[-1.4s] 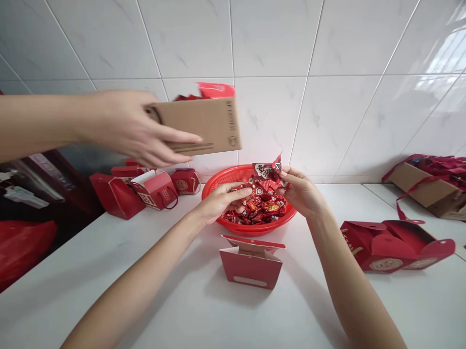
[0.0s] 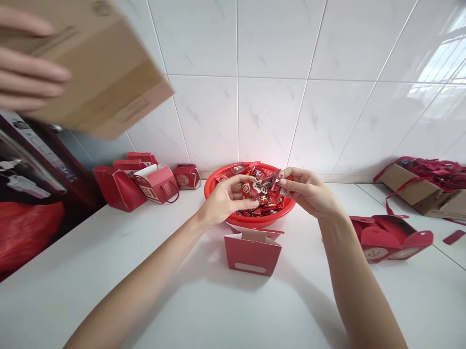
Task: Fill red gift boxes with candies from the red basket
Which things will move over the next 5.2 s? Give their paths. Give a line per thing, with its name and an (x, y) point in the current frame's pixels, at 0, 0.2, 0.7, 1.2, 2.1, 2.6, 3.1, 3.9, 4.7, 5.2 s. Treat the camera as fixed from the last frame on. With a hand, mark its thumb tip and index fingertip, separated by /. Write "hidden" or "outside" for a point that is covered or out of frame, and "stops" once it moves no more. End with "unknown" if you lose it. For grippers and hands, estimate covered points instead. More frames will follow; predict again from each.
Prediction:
red gift box with oval window: (252, 254) (252, 254) (255, 252) (257, 257) (258, 262) (256, 263) (254, 261) (256, 264) (257, 262) (255, 254)
bunch of red wrapped candies: (267, 186) (264, 187) (288, 202) (270, 213) (245, 253) (253, 256) stops
left hand: (262, 204)/(257, 181) (255, 206)/(252, 183) (246, 227)/(253, 240) (250, 254)/(257, 231) (242, 273)/(257, 238) (244, 269)/(259, 236) (243, 267)/(265, 227) (243, 266)/(259, 238) (244, 265)/(260, 241) (248, 256)/(260, 236)
right hand: (277, 181)/(282, 183) (279, 181)/(284, 181) (303, 189)/(303, 183) (279, 203)/(285, 205) (259, 237)/(247, 250) (268, 247)/(251, 255) (264, 261)/(255, 272) (261, 248)/(254, 258) (259, 234)/(249, 248) (261, 217)/(263, 232)

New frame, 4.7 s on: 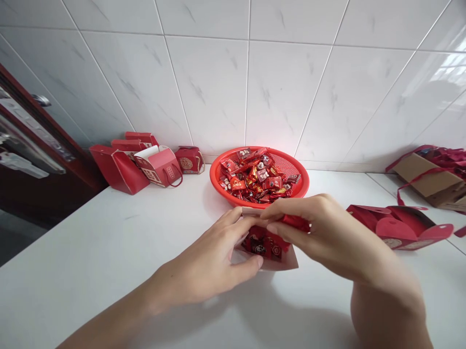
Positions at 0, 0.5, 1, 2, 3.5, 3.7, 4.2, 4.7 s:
red candy with round white label: (295, 223) (301, 232) (271, 215) (254, 201) stops
left hand: (256, 253)/(273, 229) (261, 245)/(273, 224) (260, 229)/(271, 222) (254, 207)/(260, 202) (249, 199)/(256, 206) (247, 198)/(247, 214) (250, 199)/(252, 213) (248, 202)/(243, 220)
right hand: (275, 223)/(264, 237) (280, 205)/(281, 221) (266, 195)/(261, 202) (257, 205)/(268, 218) (267, 202)/(284, 215) (272, 190)/(285, 218) (268, 200)/(283, 212) (267, 197)/(285, 213)

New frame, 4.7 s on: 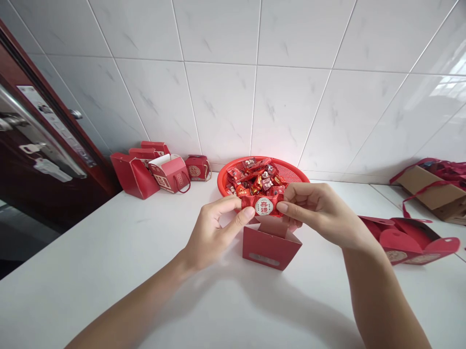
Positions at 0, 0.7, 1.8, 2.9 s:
red gift box with oval window: (269, 245) (269, 245) (269, 245) (269, 258)
red candy with round white label: (263, 206) (262, 206) (278, 194) (282, 252)
left hand: (255, 208)/(250, 224) (252, 206)/(244, 227) (255, 214)/(266, 220) (249, 256)/(287, 242)
right hand: (273, 204)/(289, 219) (274, 206)/(279, 212) (276, 207)/(281, 202) (293, 255)/(287, 258)

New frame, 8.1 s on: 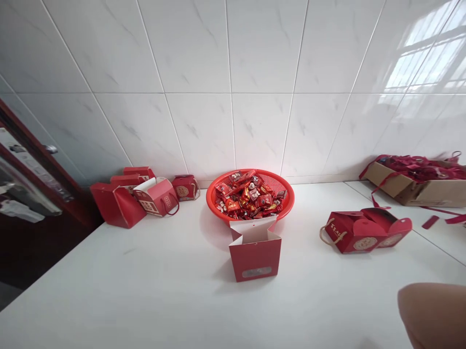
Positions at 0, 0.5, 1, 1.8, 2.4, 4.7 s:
red gift box with oval window: (256, 255) (256, 255) (256, 255) (258, 256) (265, 257) (365, 224)

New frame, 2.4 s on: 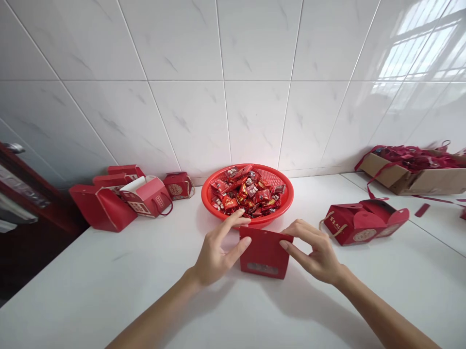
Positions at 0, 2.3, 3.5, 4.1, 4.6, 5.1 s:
red gift box with oval window: (264, 253) (367, 216) (373, 215) stops
gift box with cartoon wedding couple: hidden hidden hidden hidden (218, 270) (249, 256)
left hand: (246, 237)/(245, 212) (239, 246)/(247, 249) unknown
right hand: (286, 238)/(283, 242) (340, 213)/(343, 208) (258, 333)/outside (255, 334)/outside (265, 266)/(260, 241) (271, 258)/(265, 238)

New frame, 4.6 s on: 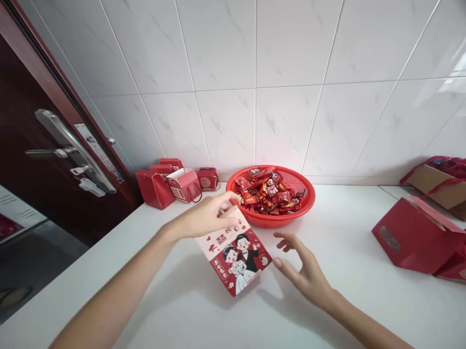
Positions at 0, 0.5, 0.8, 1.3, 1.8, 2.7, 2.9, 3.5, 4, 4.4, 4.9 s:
gift box with cartoon wedding couple: (234, 252) (263, 248) (263, 248) (266, 256) (268, 260) stops
left hand: (238, 221)/(241, 205) (262, 219)/(260, 212) (266, 218)/(258, 218) (267, 223)/(275, 224) (268, 234)/(274, 226) (264, 234)/(273, 228) (258, 191)/(261, 194) (262, 193)/(258, 196) (267, 198)/(266, 192) (265, 186)/(262, 191) (269, 185)/(266, 187)
right hand: (276, 259)/(274, 235) (283, 252)/(280, 235) (280, 253)/(279, 235) (286, 243)/(273, 228) (284, 256)/(275, 245) (302, 197)/(296, 198) (288, 197)/(286, 203) (285, 198)/(282, 199) unknown

